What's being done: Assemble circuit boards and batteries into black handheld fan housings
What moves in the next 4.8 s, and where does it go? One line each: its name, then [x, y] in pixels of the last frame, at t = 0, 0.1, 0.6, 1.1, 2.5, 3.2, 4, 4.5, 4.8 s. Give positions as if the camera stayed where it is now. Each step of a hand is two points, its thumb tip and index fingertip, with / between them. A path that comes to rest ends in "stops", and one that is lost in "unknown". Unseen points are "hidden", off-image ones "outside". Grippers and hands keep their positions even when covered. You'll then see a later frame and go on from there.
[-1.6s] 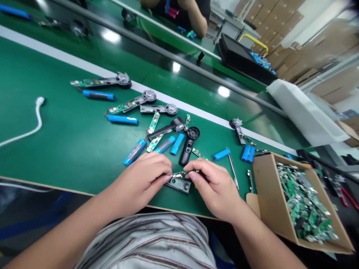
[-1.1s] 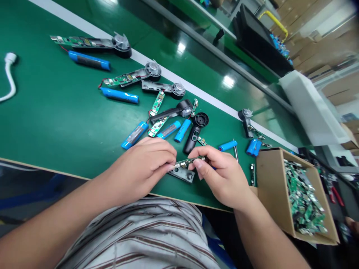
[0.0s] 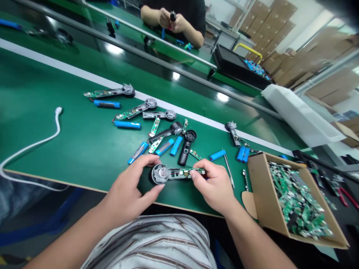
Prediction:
black handheld fan housing with grey motor: [165, 174] [160, 173] [166, 153] [167, 155] [166, 171] [214, 191] [183, 213] [185, 217] [186, 215]
green circuit board with wired blue battery: [191, 173] [190, 170] [188, 161] [189, 161] [182, 176] [226, 206] [200, 232] [205, 239] [204, 239]
left hand: [161, 182]/[160, 161] [159, 178]/[154, 155] [159, 153]/[155, 132] [157, 153]/[156, 133] [164, 153]/[163, 138] [131, 172]/[144, 163] [170, 196]/[184, 186] [185, 226]/[188, 189] [187, 221]/[189, 191]
right hand: [193, 171]/[193, 176] [191, 169]/[191, 174] [186, 161]/[186, 166] [190, 161]/[187, 168] [183, 179]/[182, 185] [224, 220]/[217, 206] [199, 240]/[197, 218] [201, 245]/[195, 229] [200, 244]/[195, 228]

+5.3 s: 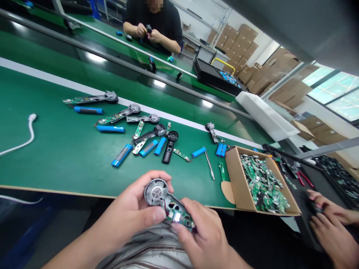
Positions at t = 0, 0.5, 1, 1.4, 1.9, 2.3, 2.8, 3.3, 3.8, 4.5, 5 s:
black handheld fan housing with grey motor: [165, 200] [165, 200] [154, 201] [151, 207] [149, 195] [152, 192] [157, 193] [158, 187] [157, 185] [160, 182] [154, 177]
green circuit board with wired blue battery: [181, 217] [181, 218] [173, 214] [174, 213] [170, 209] [175, 200] [178, 198] [183, 180] [180, 178] [179, 178] [174, 178]
left hand: [163, 203]/[168, 179] [152, 186]/[168, 180] [143, 202]/[157, 172] [154, 196]/[157, 173] [159, 192]/[153, 172] [159, 184]/[155, 167] [161, 185]/[163, 178] [164, 176]/[164, 165] [166, 176]/[160, 168] [158, 176]/[162, 166] [155, 173]/[158, 159]
right hand: [178, 222]/[175, 211] [178, 221]/[176, 207] [181, 225]/[170, 218] [179, 211]/[180, 224] [169, 210]/[168, 217] [173, 202]/[174, 209] [177, 198]/[179, 205] [184, 180]/[182, 188] [182, 176]/[180, 184] [182, 176]/[180, 185] [177, 178]/[179, 186]

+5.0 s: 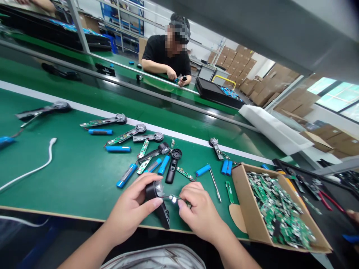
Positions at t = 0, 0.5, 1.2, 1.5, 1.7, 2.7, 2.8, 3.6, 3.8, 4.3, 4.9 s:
black handheld fan housing with grey motor: [158, 200] [156, 199] [147, 220] [145, 221] [148, 220] [138, 225] [138, 229] [142, 221] [141, 220] [148, 208] [150, 195]
green circuit board with wired blue battery: [178, 201] [177, 198] [163, 214] [162, 216] [164, 221] [159, 221] [158, 221] [160, 221] [161, 220] [163, 211] [165, 195]
left hand: [160, 196]/[162, 180] [160, 195]/[156, 178] [156, 186]/[160, 195] [160, 183]/[159, 200] [163, 188]/[160, 207] [149, 187]/[153, 199] [151, 186]/[155, 198] [147, 184]/[155, 193] [147, 181]/[154, 190] [153, 178]/[156, 181] [151, 173]/[158, 169]
right hand: [181, 200]/[183, 210] [181, 200]/[181, 208] [159, 202]/[165, 210] [158, 210]/[165, 217] [164, 213]/[166, 219] [152, 207]/[160, 222] [156, 210]/[159, 219] [174, 209]/[159, 201] [175, 209]/[167, 210] [166, 212]/[164, 220] [171, 199]/[164, 203]

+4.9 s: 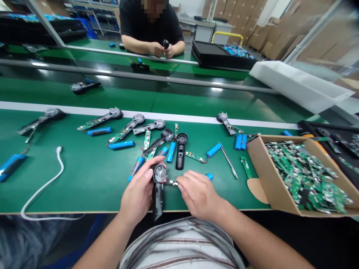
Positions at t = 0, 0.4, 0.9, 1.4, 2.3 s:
left hand: [154, 166]/[163, 159] [155, 165]/[161, 157] [154, 166]/[158, 158] [168, 179]/[163, 165] [161, 169]/[162, 164]

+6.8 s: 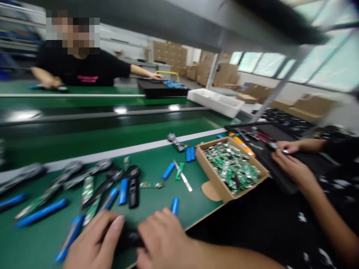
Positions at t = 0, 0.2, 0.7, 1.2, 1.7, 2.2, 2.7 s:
black handheld fan housing with grey motor: [129, 238] [130, 239] [143, 259] outside outside outside [137, 252]
green circuit board with wired blue battery: hidden hidden [159, 246] [167, 240] [162, 249] [158, 256] [163, 261]
left hand: [129, 216]/[126, 226] [128, 235]/[127, 211] [128, 225]/[142, 225] [129, 231]/[155, 238] [123, 218]/[146, 232] [118, 217]/[145, 232] [103, 216]/[138, 218]
right hand: [130, 259]/[137, 243] [139, 251]/[137, 245] [160, 254]/[148, 261] [166, 248]/[155, 248] [161, 250]/[155, 249] [158, 255]/[150, 254] outside/[142, 261]

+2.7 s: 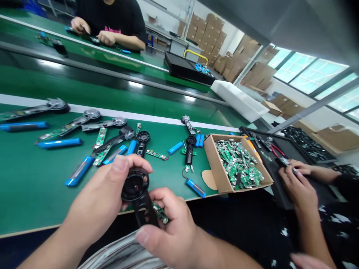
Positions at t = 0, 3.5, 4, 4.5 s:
black handheld fan housing with grey motor: [140, 197] hidden outside [127, 179]
black fan housing with circuit board and battery attached: [190, 152] hidden hidden [168, 154]

